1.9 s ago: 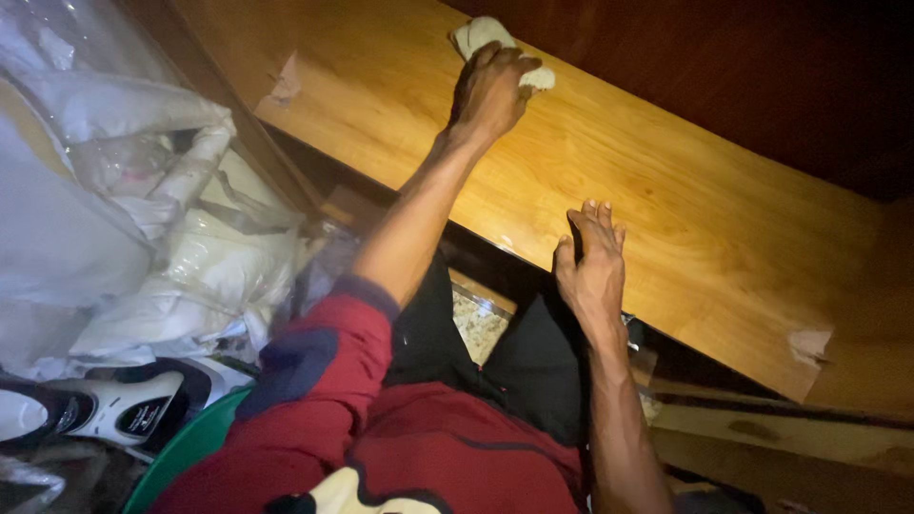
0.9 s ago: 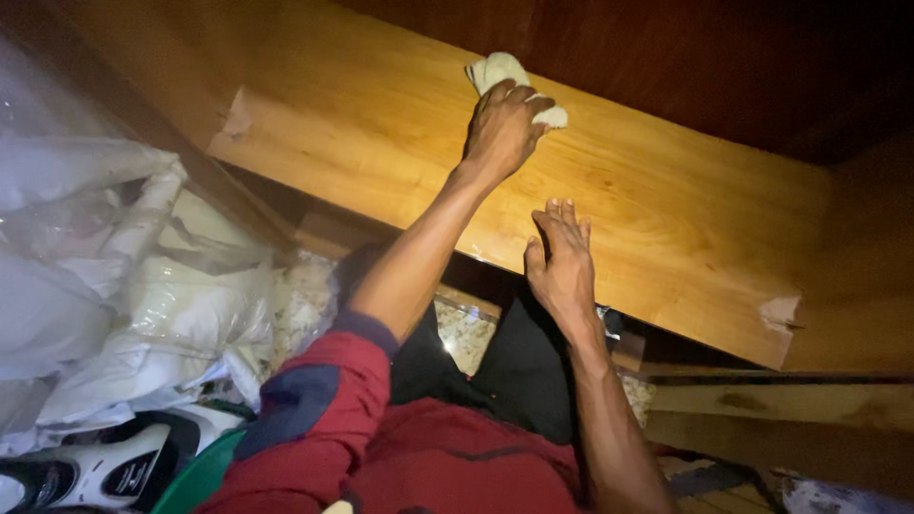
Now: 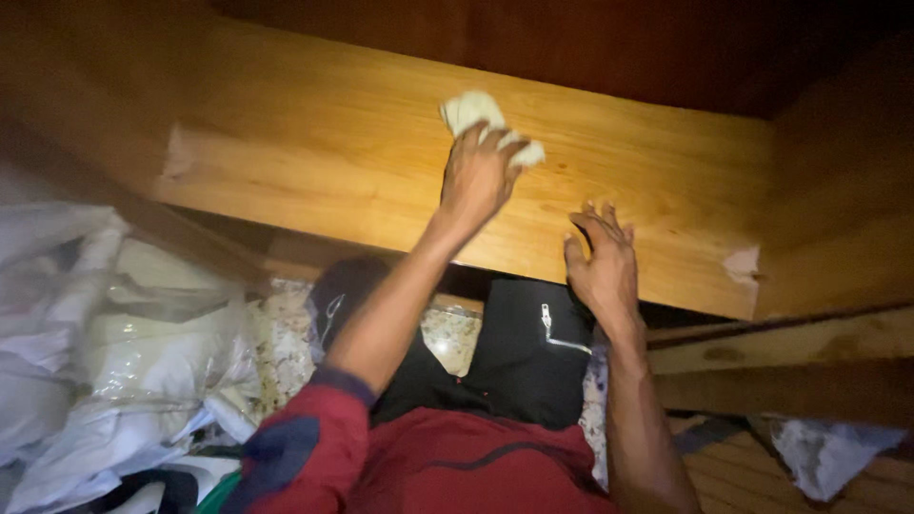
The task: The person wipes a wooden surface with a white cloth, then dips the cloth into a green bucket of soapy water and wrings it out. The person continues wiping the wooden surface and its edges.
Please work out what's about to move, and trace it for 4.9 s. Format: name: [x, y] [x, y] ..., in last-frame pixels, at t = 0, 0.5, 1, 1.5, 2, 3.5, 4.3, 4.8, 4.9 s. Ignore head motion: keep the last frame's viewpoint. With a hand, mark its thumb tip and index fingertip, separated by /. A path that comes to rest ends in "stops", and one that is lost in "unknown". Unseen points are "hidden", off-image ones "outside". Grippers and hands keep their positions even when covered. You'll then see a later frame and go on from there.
white cloth: [486, 124] [497, 199] [534, 131] [537, 208] [587, 150] [682, 167] [718, 137] [639, 257] [658, 232]
left hand: [519, 166]/[526, 140] [523, 249]/[534, 223] [565, 177]/[571, 152] [558, 260]/[571, 235] [616, 195]/[624, 173] [550, 204]/[549, 171] stops
right hand: [572, 238]/[577, 215] [569, 240]/[572, 219] [567, 243]/[567, 218] [638, 234]/[641, 213] [628, 247]/[628, 228] [673, 182]/[676, 143] [706, 147]/[719, 115] [628, 277]/[629, 237] [652, 238]/[658, 203]

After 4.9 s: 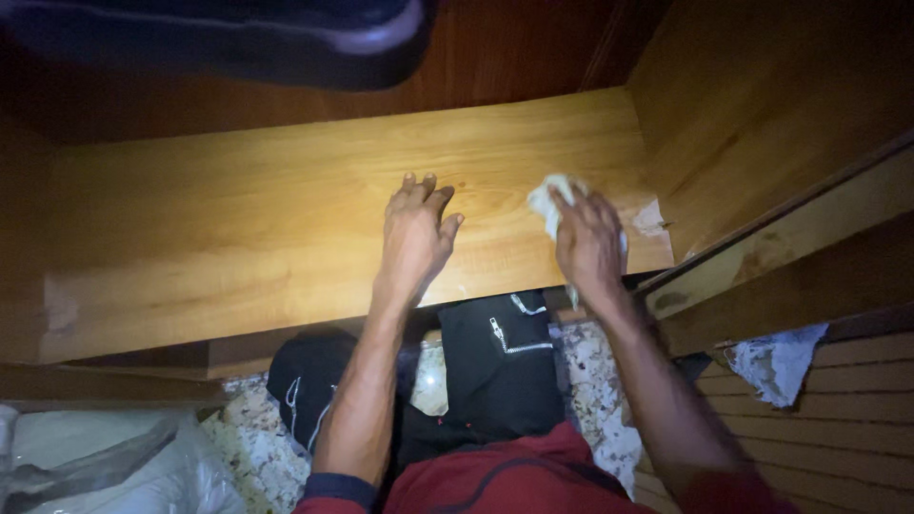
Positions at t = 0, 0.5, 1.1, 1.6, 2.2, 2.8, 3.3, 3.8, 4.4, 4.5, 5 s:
white cloth: [566, 211] [534, 139] [546, 191] [480, 183] [488, 192] [522, 0] [557, 1] [590, 2] [375, 94] [410, 86] [514, 65]
left hand: [459, 218]/[448, 189] [457, 219]/[445, 192] [456, 221]/[444, 192] [441, 220]/[430, 190] [362, 272]/[334, 247] [311, 191]/[284, 153] [312, 195]/[284, 152] [308, 197]/[280, 156] [312, 195]/[283, 154] [311, 196]/[282, 155] [303, 193]/[275, 153]
right hand: [563, 218]/[556, 186] [531, 147]/[512, 113] [545, 199]/[531, 168] [477, 195]/[453, 165] [489, 200]/[466, 174] [461, 18]/[453, 6] unknown

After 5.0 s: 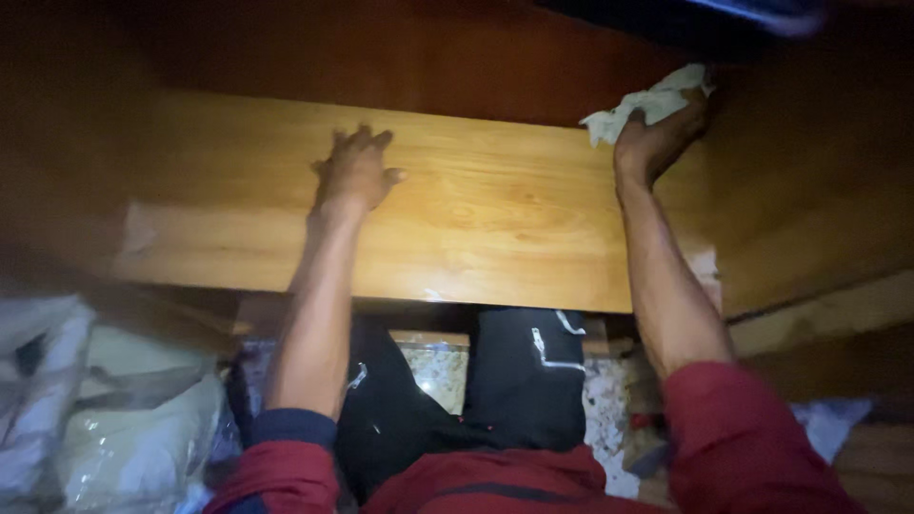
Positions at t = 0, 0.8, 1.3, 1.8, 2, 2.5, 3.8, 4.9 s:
white cloth: [646, 106] outside [302, 36] [241, 10] outside hidden hidden [676, 201]
left hand: [405, 175]/[388, 129] [380, 176]/[358, 133] [354, 174]/[325, 135] [220, 224]/[172, 203] [222, 219]/[169, 199] [214, 220]/[161, 199] [201, 228]/[166, 203] [257, 240]/[226, 207]
right hand: [639, 113]/[683, 84] [385, 39]/outside [317, 70]/[282, 55] [239, 63]/[197, 49] [191, 94]/[145, 88] [183, 114]/[147, 106] unknown

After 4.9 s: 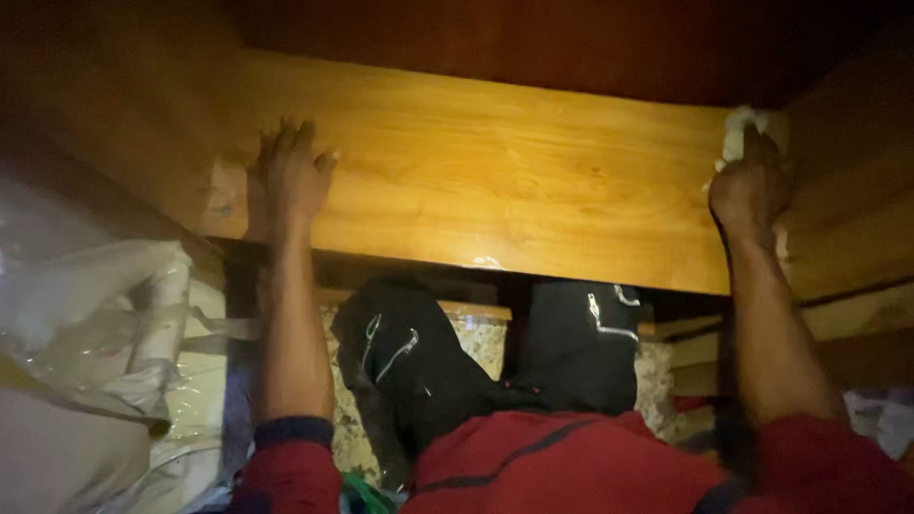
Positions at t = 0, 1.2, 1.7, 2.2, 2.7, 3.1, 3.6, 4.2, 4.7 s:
white cloth: [745, 138] [652, 216] [649, 223] [652, 225] [653, 220] [655, 232] [626, 262] [613, 331] [683, 368]
left hand: [340, 154]/[311, 119] [439, 253]/[418, 209] [438, 261]/[418, 221] [443, 266]/[423, 230] [444, 265]/[418, 236] [433, 268]/[383, 263] [453, 289]/[443, 285] [491, 298]/[476, 279] [542, 332]/[540, 316]
right hand: [733, 166]/[743, 126] [656, 237]/[650, 204] [655, 245]/[648, 211] [661, 253]/[653, 220] [666, 254]/[658, 222] [667, 267]/[658, 235] [638, 283]/[628, 261] [635, 356]/[616, 341] [702, 341]/[703, 333]

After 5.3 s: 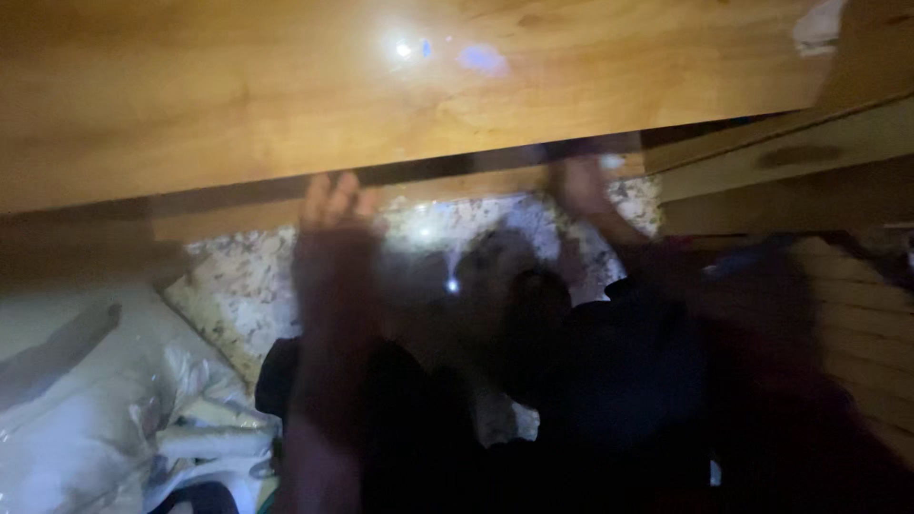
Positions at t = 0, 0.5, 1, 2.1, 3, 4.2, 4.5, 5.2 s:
white cloth: hidden hidden [241, 186] [147, 215] [76, 242] hidden hidden [143, 220]
left hand: [383, 224]/[363, 181] [272, 259]/[248, 235] [271, 211]/[256, 187] [167, 220]/[133, 217] outside outside outside outside
right hand: [555, 131]/[557, 119] [387, 121]/[390, 106] [350, 216]/[341, 179] [357, 211]/[341, 185] [76, 238]/[74, 206] [160, 119]/[160, 100] [156, 82]/[166, 65] [133, 224]/[150, 210]

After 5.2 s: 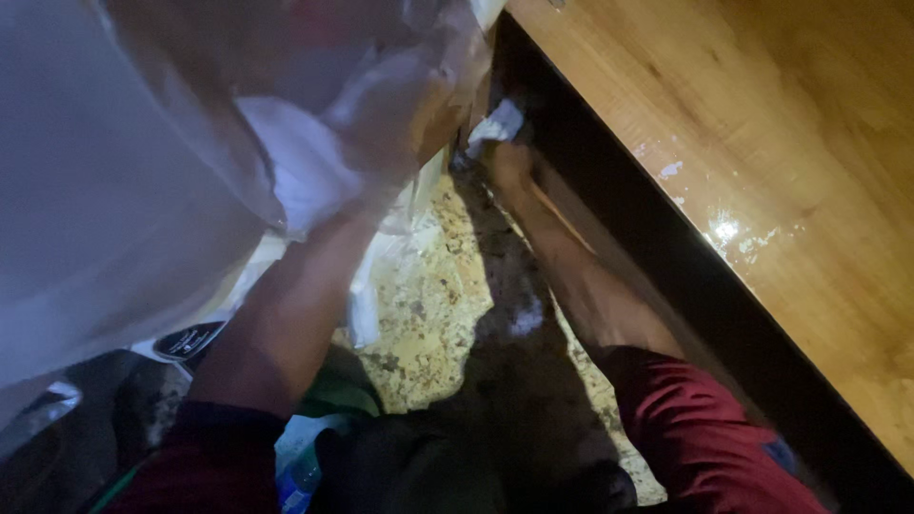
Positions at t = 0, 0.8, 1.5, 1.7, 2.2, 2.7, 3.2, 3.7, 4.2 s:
white cloth: [496, 128] hidden hidden hidden [467, 139] [475, 163] [559, 285] [586, 443] outside
left hand: [451, 82]/[434, 69] [442, 86]/[427, 81] [424, 113]/[410, 114] [425, 102]/[411, 104] [444, 87]/[430, 93] [444, 114]/[429, 118] [422, 93]/[389, 95] [452, 144]/[414, 80] outside/[778, 473]
right hand: [491, 126]/[504, 126] [531, 109]/[556, 82] [547, 110]/[573, 81] [544, 111]/[569, 82] [464, 136]/[491, 111] [484, 186]/[481, 157] [580, 325]/[566, 294] [615, 483]/[614, 460] outside

